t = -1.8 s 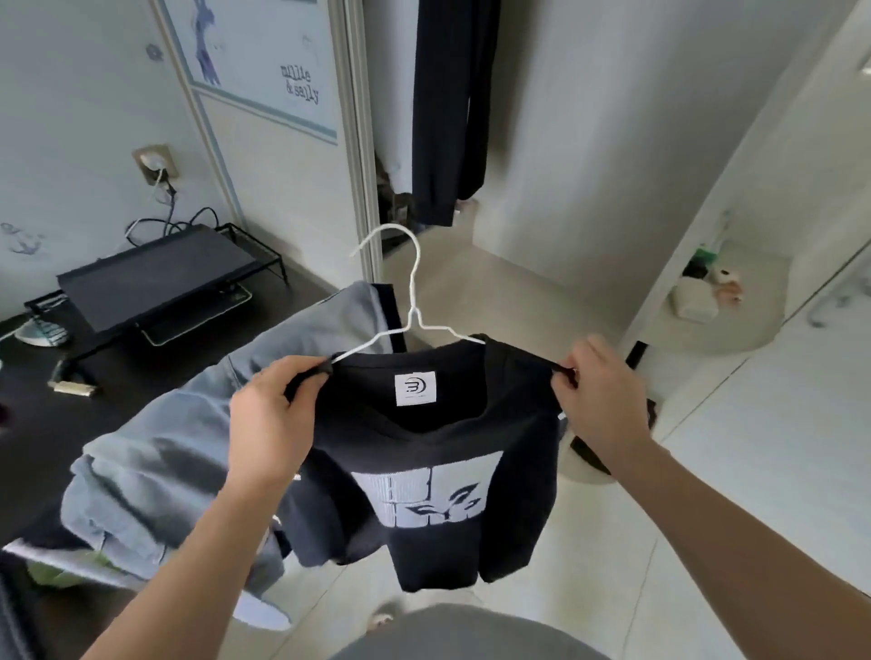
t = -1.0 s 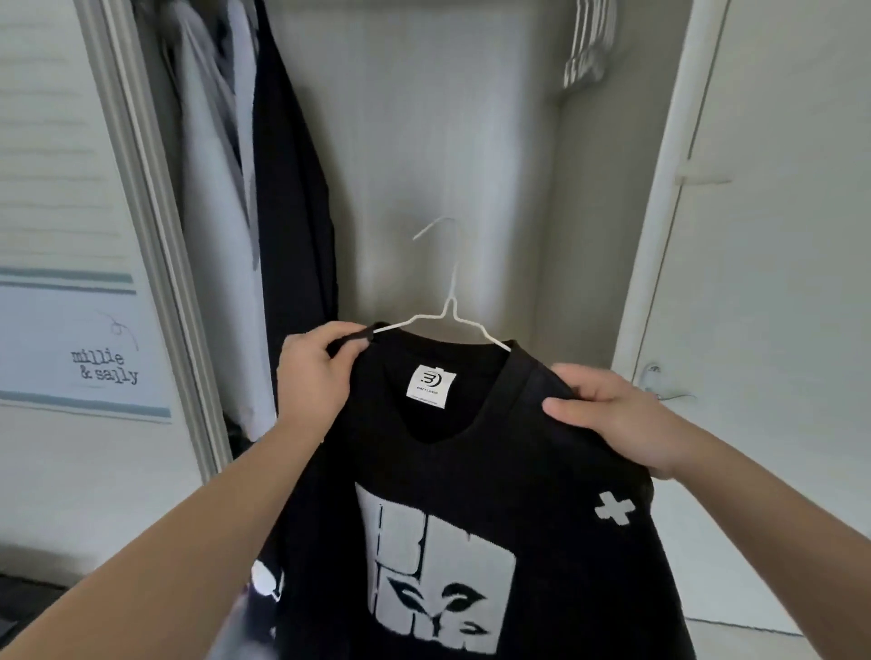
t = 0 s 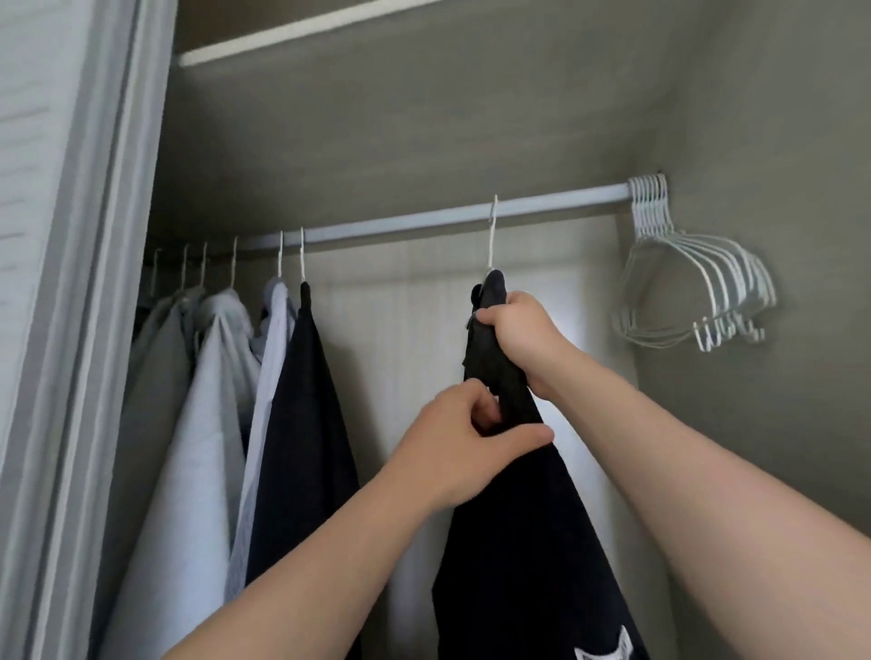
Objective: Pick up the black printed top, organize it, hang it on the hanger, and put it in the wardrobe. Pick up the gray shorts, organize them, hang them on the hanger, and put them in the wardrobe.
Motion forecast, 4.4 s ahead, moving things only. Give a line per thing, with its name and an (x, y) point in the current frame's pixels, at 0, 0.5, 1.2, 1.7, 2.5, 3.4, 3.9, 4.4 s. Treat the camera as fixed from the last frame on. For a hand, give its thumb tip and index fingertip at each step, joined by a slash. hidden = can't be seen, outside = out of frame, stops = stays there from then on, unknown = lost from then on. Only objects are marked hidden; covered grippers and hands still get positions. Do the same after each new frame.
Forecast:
black printed T-shirt on white hanger: (524, 524) (452, 448) (422, 460) (297, 489) (232, 599) hidden hidden hidden
left hand: (553, 430)/(500, 430) (433, 377)/(445, 373) (354, 395)/(365, 399) (281, 400)/(290, 389) unknown
right hand: (479, 318)/(479, 322) (461, 293)/(459, 290) (381, 319)/(392, 317) (334, 329)/(319, 332) unknown

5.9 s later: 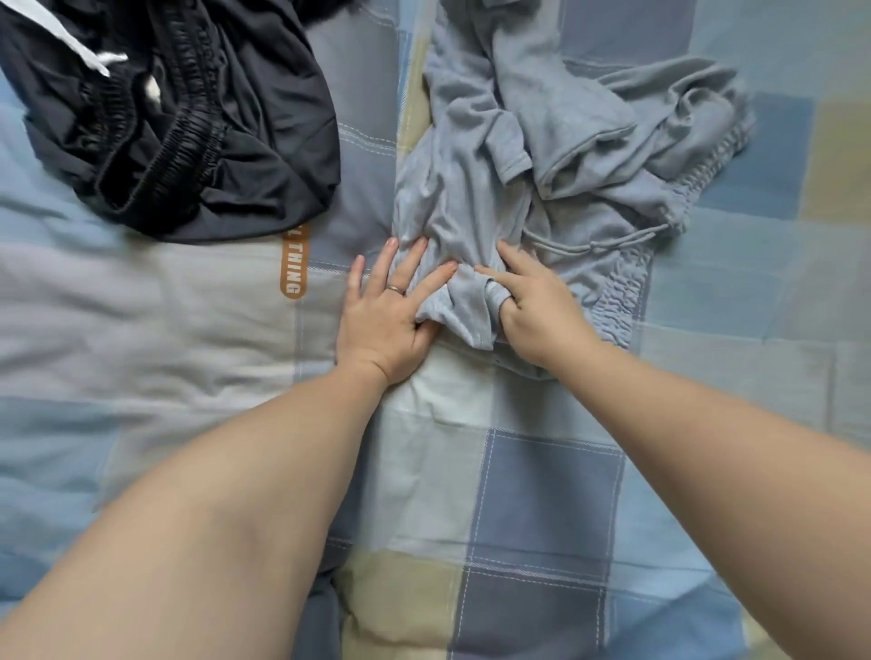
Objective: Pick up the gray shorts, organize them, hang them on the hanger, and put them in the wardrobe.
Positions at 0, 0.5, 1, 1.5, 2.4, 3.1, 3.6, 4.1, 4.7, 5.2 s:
light gray shorts: (551, 177) (695, 552) hidden hidden hidden hidden hidden hidden hidden hidden
left hand: (438, 311)/(447, 261) outside unknown
right hand: (506, 292)/(478, 262) outside unknown

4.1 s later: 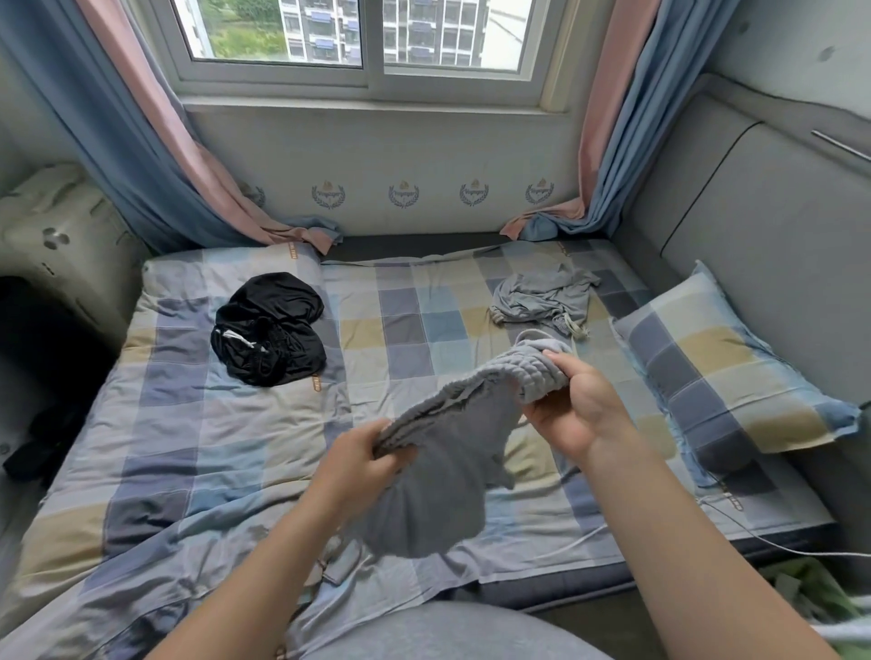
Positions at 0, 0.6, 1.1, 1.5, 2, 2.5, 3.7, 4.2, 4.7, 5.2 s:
light gray shorts: (446, 456) (381, 517) (538, 590) outside outside hidden hidden hidden hidden hidden
left hand: (411, 451)/(398, 453) (412, 452)/(403, 455) (537, 548)/(516, 546) outside outside unknown
right hand: (537, 354)/(522, 344) (403, 486)/(407, 431) (573, 530)/(557, 536) outside unknown

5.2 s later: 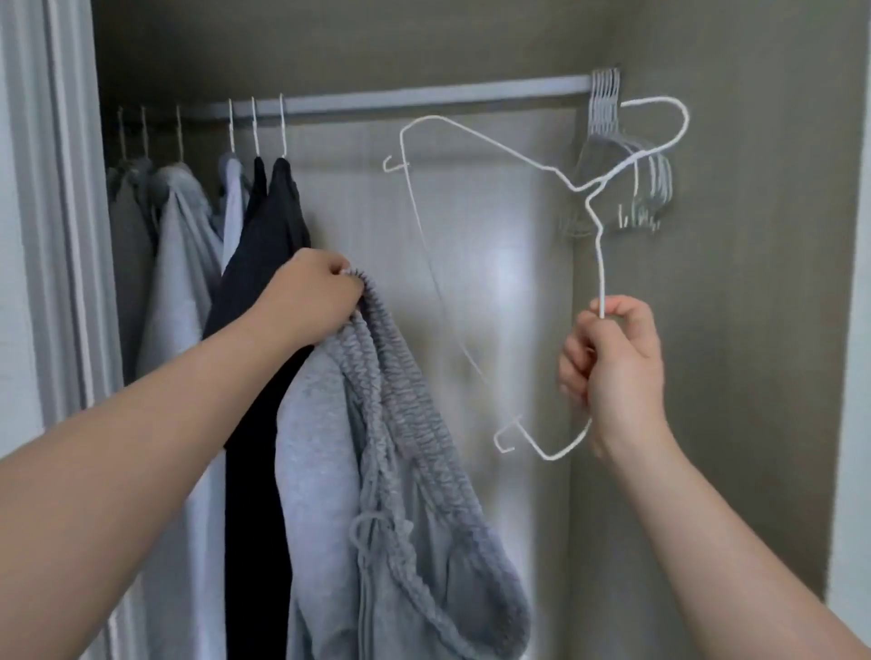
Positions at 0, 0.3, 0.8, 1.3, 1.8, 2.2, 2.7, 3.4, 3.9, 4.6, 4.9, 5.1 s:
light gray shorts: (381, 504) outside hidden hidden hidden hidden hidden hidden hidden hidden hidden hidden
white wire hanger: (524, 265) (511, 475) outside hidden hidden hidden hidden hidden hidden hidden hidden hidden
left hand: (344, 279)/(339, 299) (280, 336)/(290, 358) unknown
right hand: (578, 320)/(600, 314) (578, 387)/(561, 400) outside unknown

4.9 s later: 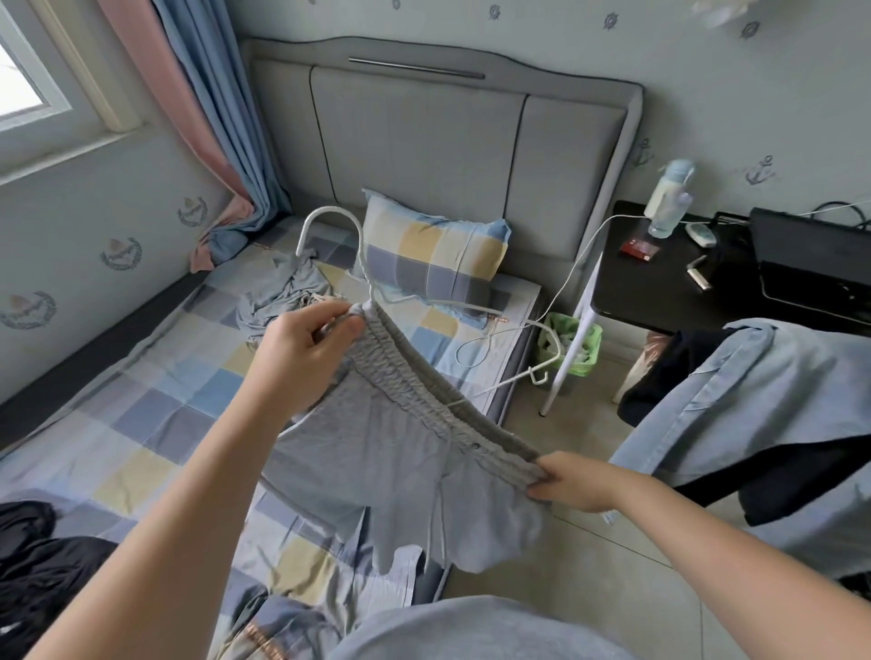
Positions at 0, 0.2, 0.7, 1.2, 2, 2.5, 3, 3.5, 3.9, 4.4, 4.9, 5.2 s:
light gray shorts: (408, 456) (413, 457) (472, 418) (461, 330) (746, 355) outside hidden hidden hidden hidden hidden hidden
white wire hanger: (401, 340) (407, 362) (424, 314) (450, 241) outside hidden hidden hidden hidden hidden hidden hidden
left hand: (357, 317)/(363, 331) (360, 344)/(369, 351) (417, 372)/(416, 389) (405, 231)/(419, 222) (712, 211)/(711, 160) outside unknown
right hand: (520, 490)/(532, 498) (557, 443)/(561, 454) (518, 323)/(510, 316) (578, 300)/(567, 314) outside unknown

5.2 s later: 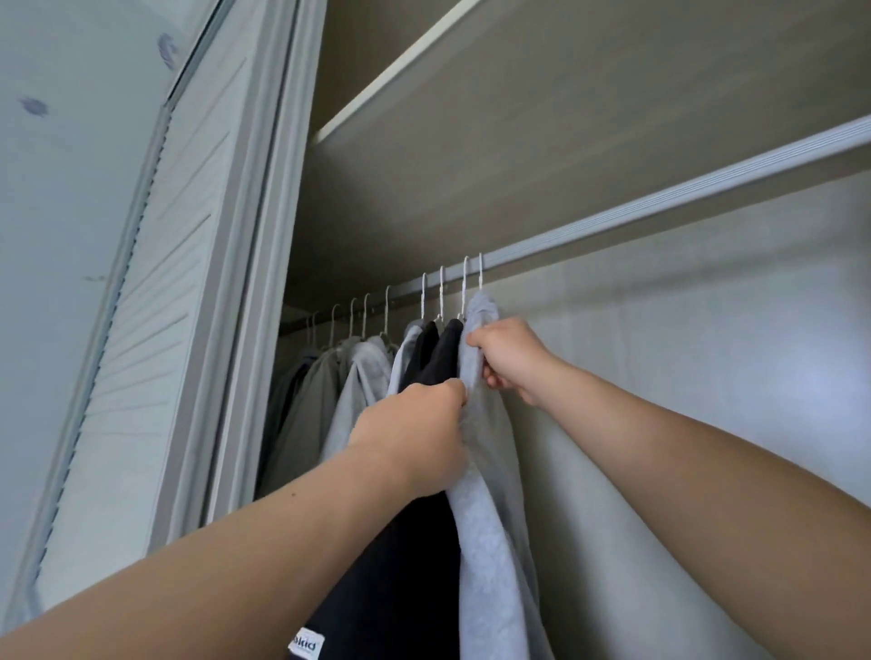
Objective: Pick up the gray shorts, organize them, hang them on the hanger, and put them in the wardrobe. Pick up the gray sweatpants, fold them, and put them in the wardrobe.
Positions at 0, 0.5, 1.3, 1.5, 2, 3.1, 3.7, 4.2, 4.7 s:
light gray shorts: (493, 504) outside hidden hidden hidden hidden hidden hidden hidden
white wire hanger: (480, 283) (468, 271) hidden hidden hidden hidden hidden hidden hidden
left hand: (447, 426)/(451, 419) (283, 545)/(294, 496) unknown
right hand: (473, 342)/(475, 350) (396, 406)/(426, 347) unknown

